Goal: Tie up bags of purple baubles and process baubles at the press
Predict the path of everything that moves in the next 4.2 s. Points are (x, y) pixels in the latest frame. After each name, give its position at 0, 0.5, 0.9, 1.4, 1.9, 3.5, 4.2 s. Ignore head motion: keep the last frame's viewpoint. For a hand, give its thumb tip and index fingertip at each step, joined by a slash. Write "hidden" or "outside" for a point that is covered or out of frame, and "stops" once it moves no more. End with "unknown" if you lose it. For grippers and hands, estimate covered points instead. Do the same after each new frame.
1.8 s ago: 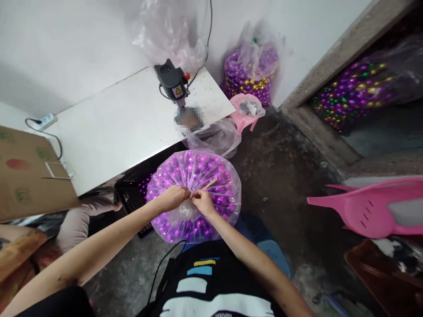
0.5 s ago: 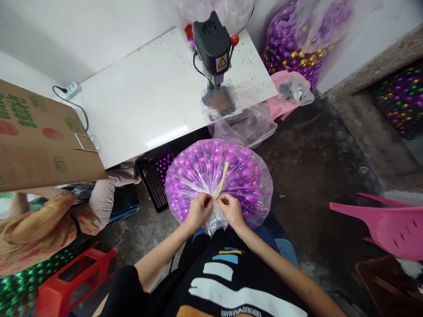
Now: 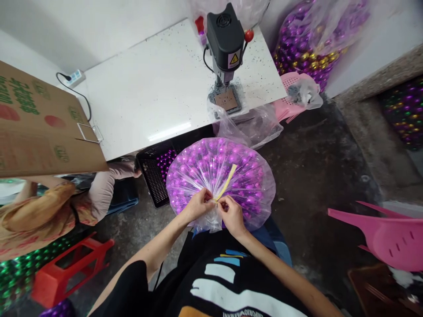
clear plastic bag of purple baubles: (221, 183) (218, 184) (216, 185) (211, 187) (209, 187) (198, 195) (198, 197)
yellow tie strip: (224, 188) (227, 186) (226, 184) (219, 188) (207, 200) (209, 219) (407, 176)
left hand: (215, 202)/(212, 198) (210, 205)/(211, 195) (209, 204)/(212, 196) (209, 203)/(207, 200) (205, 201)/(203, 197) (188, 218)/(187, 198) (180, 199)/(180, 190)
right hand: (215, 201)/(219, 205) (217, 200)/(214, 202) (207, 195)/(214, 197) (205, 191)/(209, 192) (208, 190)/(209, 187) (225, 234)/(222, 240) (386, 146)/(421, 114)

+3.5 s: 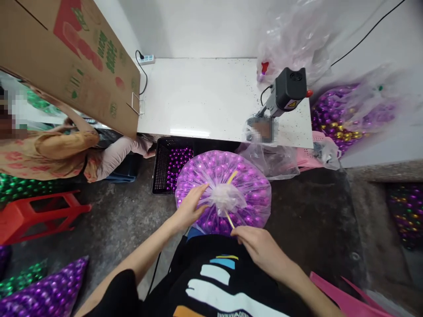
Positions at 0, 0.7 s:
yellow tie strip: (228, 215) (422, 233)
left hand: (207, 207)/(211, 190) (213, 186)/(213, 180)
right hand: (241, 233)/(235, 238) (411, 206)/outside

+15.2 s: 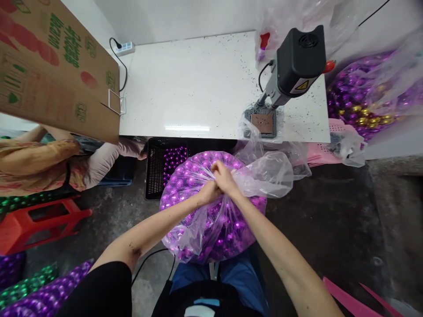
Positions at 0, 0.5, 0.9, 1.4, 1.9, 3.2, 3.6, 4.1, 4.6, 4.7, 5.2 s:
yellow tie strip: (216, 176) (223, 187) (219, 184) (228, 173) (236, 168) (217, 177) (221, 179) (222, 183) (223, 186) (224, 186) (219, 182)
left hand: (222, 181)/(225, 187) (217, 194)/(224, 192) (216, 193)/(222, 189) (214, 177)/(216, 185) (218, 179)/(218, 185) (221, 188)/(218, 174) (224, 185)/(226, 183) (220, 183)/(219, 186) (217, 190)/(212, 193) (216, 197)/(210, 199) (213, 170)/(218, 179)
right hand: (211, 169)/(210, 170) (219, 182)/(223, 181) (216, 186)/(221, 185) (232, 166)/(229, 169) (234, 158)/(231, 163) (221, 182)/(223, 184) (221, 178)/(224, 182) (223, 180)/(224, 182) (231, 175)/(236, 177) (233, 175)/(238, 176) (230, 168)/(228, 171)

